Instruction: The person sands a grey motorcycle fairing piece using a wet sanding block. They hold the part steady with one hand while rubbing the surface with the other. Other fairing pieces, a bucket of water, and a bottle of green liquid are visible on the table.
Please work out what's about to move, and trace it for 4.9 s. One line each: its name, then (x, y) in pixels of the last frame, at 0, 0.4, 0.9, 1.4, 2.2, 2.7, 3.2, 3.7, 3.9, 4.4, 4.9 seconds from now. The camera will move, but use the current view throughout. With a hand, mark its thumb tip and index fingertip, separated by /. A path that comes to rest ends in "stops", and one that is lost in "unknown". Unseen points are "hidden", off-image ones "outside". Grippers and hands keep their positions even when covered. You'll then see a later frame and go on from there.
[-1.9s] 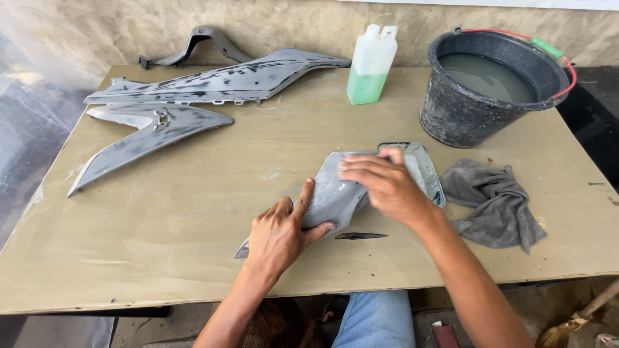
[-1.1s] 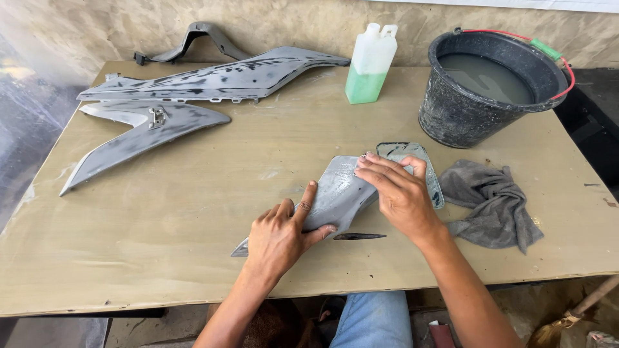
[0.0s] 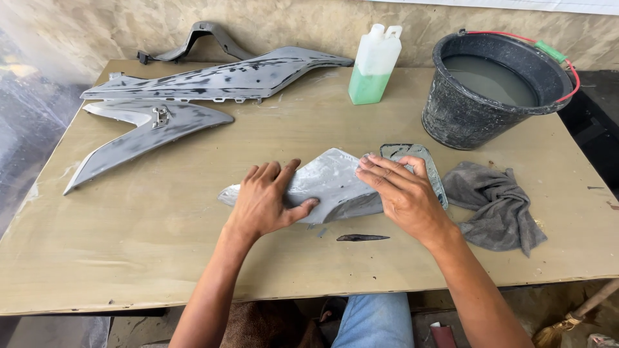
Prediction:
small piece of wet sandpaper: (365, 161) (329, 150) (356, 156) (359, 160) (323, 146) (325, 149) (333, 153) (348, 154) (328, 140) (354, 148) (356, 146)
left hand: (313, 199)/(300, 160) (342, 204)/(317, 148) (339, 195)/(314, 145) (338, 192)/(313, 144) stops
right hand: (377, 177)/(355, 173) (348, 163)/(321, 160) (374, 168)/(348, 169) (380, 171)/(355, 174) (339, 154)/(316, 157) (344, 159)/(317, 160) (349, 165)/(326, 161) (364, 171)/(341, 165) (343, 156)/(322, 151) (350, 161)/(345, 154) (364, 157)/(359, 148)

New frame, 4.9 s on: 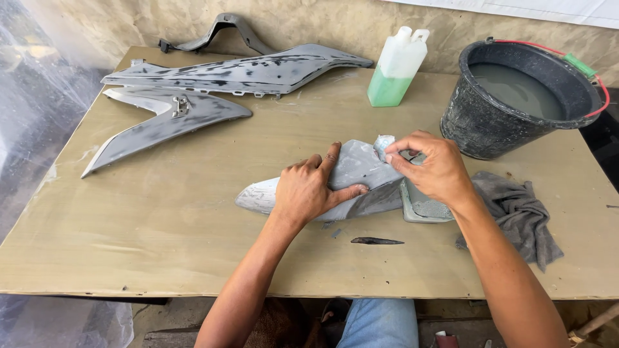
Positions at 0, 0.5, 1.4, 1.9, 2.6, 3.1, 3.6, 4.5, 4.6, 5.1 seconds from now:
small piece of wet sandpaper: (384, 147) (379, 147) (395, 159) (363, 145) (372, 144) (402, 157) (381, 149) (402, 157) (398, 154) (367, 142)
right hand: (392, 159)/(387, 150) (384, 150)/(375, 139) (393, 165)/(397, 157) (363, 150)/(366, 140) (371, 148)/(373, 139) (405, 162)/(408, 155) (386, 152)/(385, 146) (403, 161)/(410, 153) (399, 157)/(403, 153) (373, 142)/(370, 136)

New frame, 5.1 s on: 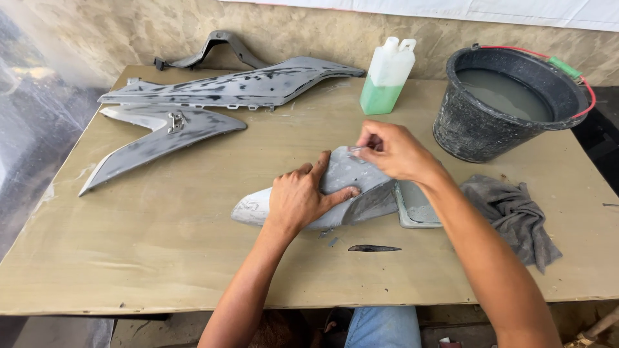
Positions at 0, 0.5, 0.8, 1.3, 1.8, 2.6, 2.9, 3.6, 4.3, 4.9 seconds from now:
small smooth grey fairing piece: (326, 189) (326, 189) (325, 188) (325, 188) (325, 189) (324, 187) (323, 188) (324, 189) (321, 199) (332, 203)
small piece of wet sandpaper: (355, 152) (357, 153) (345, 148) (346, 150) (364, 160) (350, 152) (375, 164) (378, 163) (353, 160) (362, 150)
left hand: (353, 193)/(326, 153) (351, 192)/(325, 153) (352, 191)/(324, 154) (353, 190)/(325, 154) (352, 192)/(326, 154) (351, 189)/(324, 153) (351, 189)/(325, 153) (352, 189)/(322, 155) (354, 188)/(309, 162) (369, 224)/(317, 170)
right hand: (361, 152)/(357, 146) (358, 157)/(365, 148) (349, 152)/(361, 160) (347, 152)/(365, 161) (363, 163)/(363, 160) (350, 155)/(365, 159) (378, 166)/(367, 158) (381, 167)/(377, 156) (353, 161)/(381, 133) (367, 149)/(372, 146)

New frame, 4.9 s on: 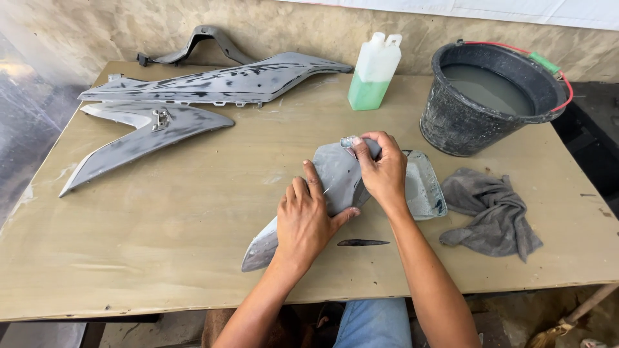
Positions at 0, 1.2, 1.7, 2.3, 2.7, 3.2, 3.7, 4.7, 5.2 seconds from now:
small smooth grey fairing piece: (320, 196) (317, 194) (319, 194) (318, 195) (318, 195) (318, 194) (316, 198) (314, 194) (314, 184)
small piece of wet sandpaper: (350, 143) (374, 154) (402, 174) (379, 137) (338, 156) (348, 146) (330, 171) (323, 183) (345, 153)
left hand: (357, 217)/(305, 163) (355, 211)/(299, 160) (355, 211)/(299, 160) (356, 213)/(302, 161) (356, 214)/(302, 161) (346, 232)/(305, 165) (335, 240)/(296, 184) (328, 241)/(292, 188) (330, 225)/(296, 171)
right hand: (355, 142)/(359, 139) (377, 154)/(371, 150) (407, 189)/(401, 182) (390, 146)/(377, 137) (350, 163)/(333, 159) (366, 157)/(343, 149) (346, 177)/(326, 175) (335, 195)/(317, 191) (359, 162)/(340, 152)

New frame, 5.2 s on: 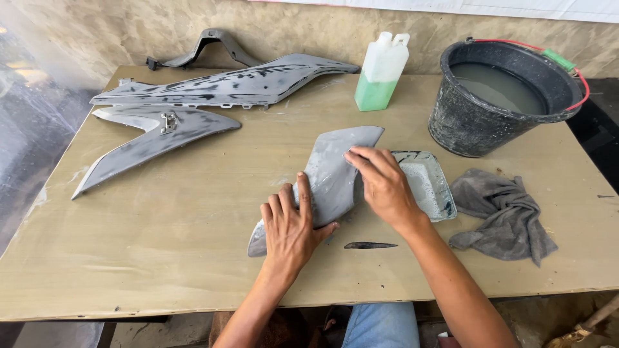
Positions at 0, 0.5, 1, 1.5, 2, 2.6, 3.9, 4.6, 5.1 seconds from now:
small smooth grey fairing piece: (319, 187) (318, 170) stops
small piece of wet sandpaper: (350, 155) (329, 161) (352, 132) (325, 161) (346, 146) (324, 165) (344, 144) (349, 138) (319, 167)
left hand: (335, 227)/(301, 173) (342, 202)/(304, 153) (346, 198)/(302, 153) (339, 204)/(302, 155) stops
right hand: (364, 164)/(345, 154) (340, 172)/(323, 168) (365, 147)/(347, 136) (335, 173)/(319, 166) (358, 156)/(342, 149) (333, 176)/(317, 170) (357, 156)/(339, 145) (358, 153)/(343, 141) (326, 184)/(311, 173)

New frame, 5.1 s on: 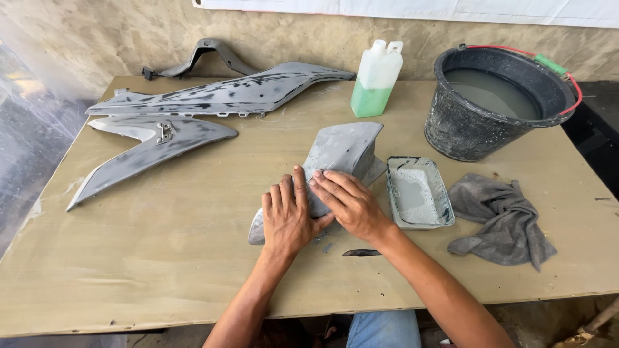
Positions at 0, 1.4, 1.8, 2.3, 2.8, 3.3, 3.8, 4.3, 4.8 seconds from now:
small piece of wet sandpaper: (316, 176) (323, 176) (335, 163) (333, 162) (326, 171) (345, 149) (319, 177) (347, 145) (331, 159)
right hand: (324, 193)/(308, 182) (330, 187)/(318, 182) (342, 174)/(331, 170) (342, 174)/(327, 166) (333, 181)/(321, 178) (353, 162)/(339, 154) (326, 191)/(314, 186) (358, 157)/(344, 149) (340, 172)/(324, 165)

